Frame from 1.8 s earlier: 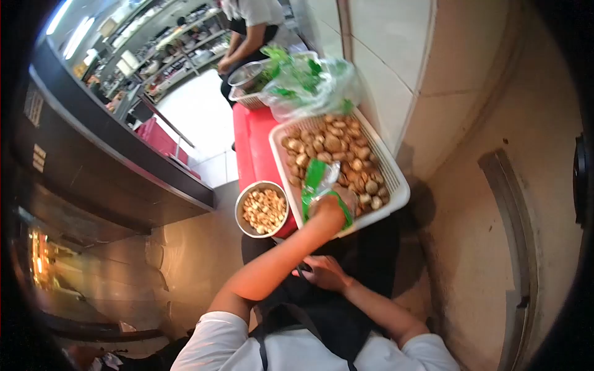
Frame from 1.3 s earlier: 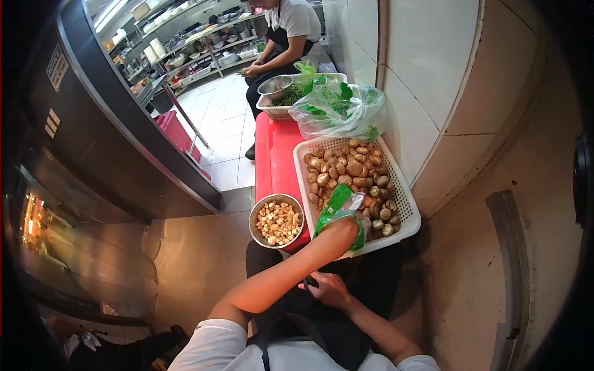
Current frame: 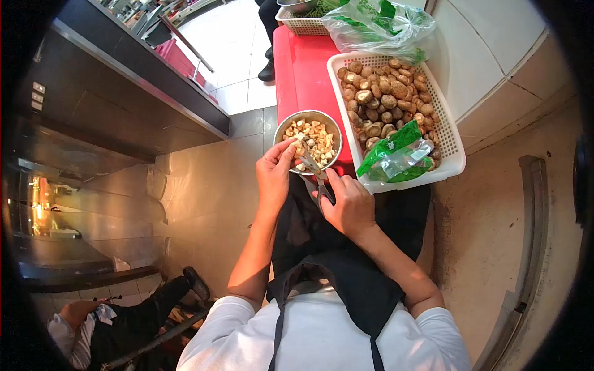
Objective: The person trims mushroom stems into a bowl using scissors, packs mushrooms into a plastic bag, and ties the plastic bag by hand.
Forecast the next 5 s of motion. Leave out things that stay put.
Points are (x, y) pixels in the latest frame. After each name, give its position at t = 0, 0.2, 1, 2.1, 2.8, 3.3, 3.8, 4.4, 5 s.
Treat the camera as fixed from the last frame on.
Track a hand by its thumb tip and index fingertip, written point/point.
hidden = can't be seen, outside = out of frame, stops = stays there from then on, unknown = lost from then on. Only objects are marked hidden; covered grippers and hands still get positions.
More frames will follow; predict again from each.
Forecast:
black-handled scissors: (318, 178) (318, 179) (318, 183) (321, 178) (322, 175) (329, 202) (338, 224) (308, 192) (334, 217)
small green and clear plastic packet: (397, 156) (397, 156) (397, 156) (397, 156) (397, 156) (397, 156) (400, 148) (398, 153) (375, 147)
brown shiitake mushroom: (297, 148) (301, 151) (300, 147) (301, 140) (306, 137) (323, 123) hidden hidden hidden
left hand: (290, 147)/(295, 140) (295, 148)/(300, 144) (294, 142)/(300, 138) (295, 145)/(299, 129) (301, 142)/(305, 127) (321, 117)/(320, 110) (408, 165)/(410, 166) (405, 196)/(417, 184) (386, 159)/(389, 157)
right hand: (320, 196)/(330, 171) (319, 196)/(329, 171) (310, 189)/(317, 179) (322, 176)/(308, 185) (320, 172)/(310, 181) (325, 202)/(317, 206) (326, 213)/(323, 215) (325, 215)/(323, 197) (329, 223)/(327, 216)

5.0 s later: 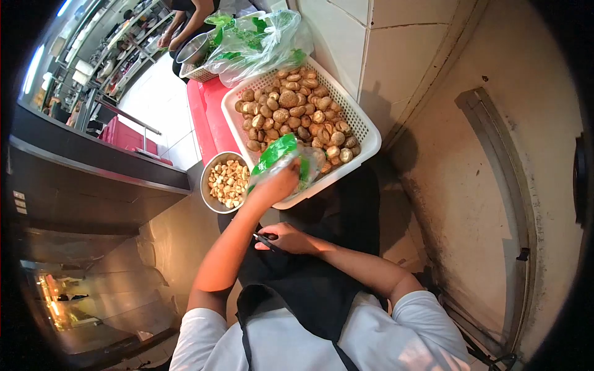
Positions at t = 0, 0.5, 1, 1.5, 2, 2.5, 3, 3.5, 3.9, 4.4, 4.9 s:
black-handled scissors: (265, 240) hidden hidden hidden hidden hidden hidden hidden (272, 244) (264, 235) (234, 227)
small green and clear plastic packet: (286, 162) (315, 154) (318, 159) (298, 176) (296, 177) (300, 177) (297, 175) (303, 172) (295, 158) (256, 186) (256, 186)
brown shiitake mushroom: hidden hidden hidden hidden hidden hidden hidden hidden hidden (202, 186) (210, 199)
left hand: (292, 172)/(298, 167) (327, 167)/(326, 162) (332, 170)/(327, 161) (318, 176)/(309, 171) (319, 175)/(312, 166) (318, 172)/(308, 153) (319, 168)/(307, 159) (319, 175)/(316, 167) (301, 162)/(295, 156) (192, 181)/(203, 171) (197, 201)/(205, 189)
right hand: (259, 248)/(261, 241) (268, 243)/(272, 244) (271, 242)/(276, 242) (269, 242)/(274, 241) (272, 244)/(273, 237) (274, 244)/(273, 236) (271, 242)/(271, 237) (268, 245)/(271, 239) (262, 248)/(269, 240) (263, 247)/(266, 235) (240, 244)/(239, 223)

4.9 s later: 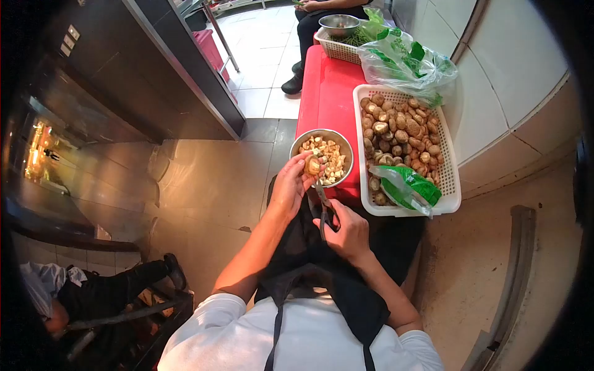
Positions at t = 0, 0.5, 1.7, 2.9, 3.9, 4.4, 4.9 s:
black-handled scissors: (323, 204) (323, 198) (335, 194) (320, 230) (370, 237) (412, 201) (426, 166)
small green and clear plastic packet: (407, 188) (407, 188) (407, 188) (422, 199) (258, 148) (421, 42) (396, 54)
left hand: (300, 159)/(311, 153) (305, 171)/(310, 163) (299, 161)/(306, 155) (398, 204)/(415, 174) (236, 143)/(238, 142) (400, 45)/(411, 37) (408, 71)/(399, 65)
right hand: (318, 223)/(331, 204) (316, 217)/(334, 196) (331, 192)/(325, 197) (323, 242)/(327, 226) (371, 240)/(381, 219) (416, 207)/(426, 189) (425, 179)/(431, 165)

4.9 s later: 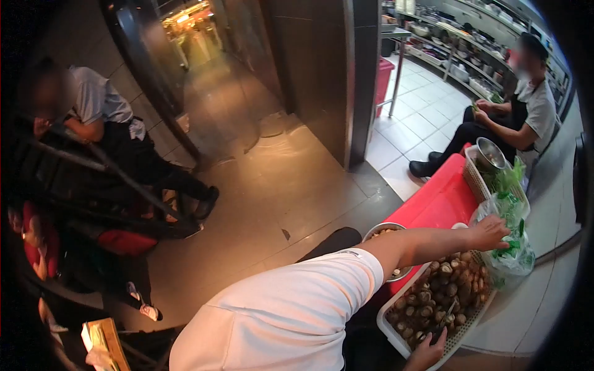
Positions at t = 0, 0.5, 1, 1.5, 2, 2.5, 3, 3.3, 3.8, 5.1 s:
large clear plastic bag of green wrappers: (506, 246) (502, 247) (504, 244) (517, 210) (524, 167) (440, 132) (383, 180) (354, 157) (380, 175) (296, 196)
left hand: (501, 245)/(499, 234) (489, 208)/(485, 206) (494, 203)/(493, 207) (504, 168)/(504, 172) (543, 155)/(544, 155) (404, 147)/(409, 77) (373, 177)/(379, 143) (341, 150)/(343, 132) (370, 176)/(384, 166) (289, 176)/(291, 168)
right hand: (430, 334)/(445, 329) (436, 333)/(447, 331) (513, 275)/(516, 278) (550, 223)/(547, 221) (540, 164)/(547, 148) (485, 131)/(480, 122) (390, 172)/(387, 167) (373, 163)/(386, 148) (364, 187)/(405, 163) (360, 280)/(357, 280)

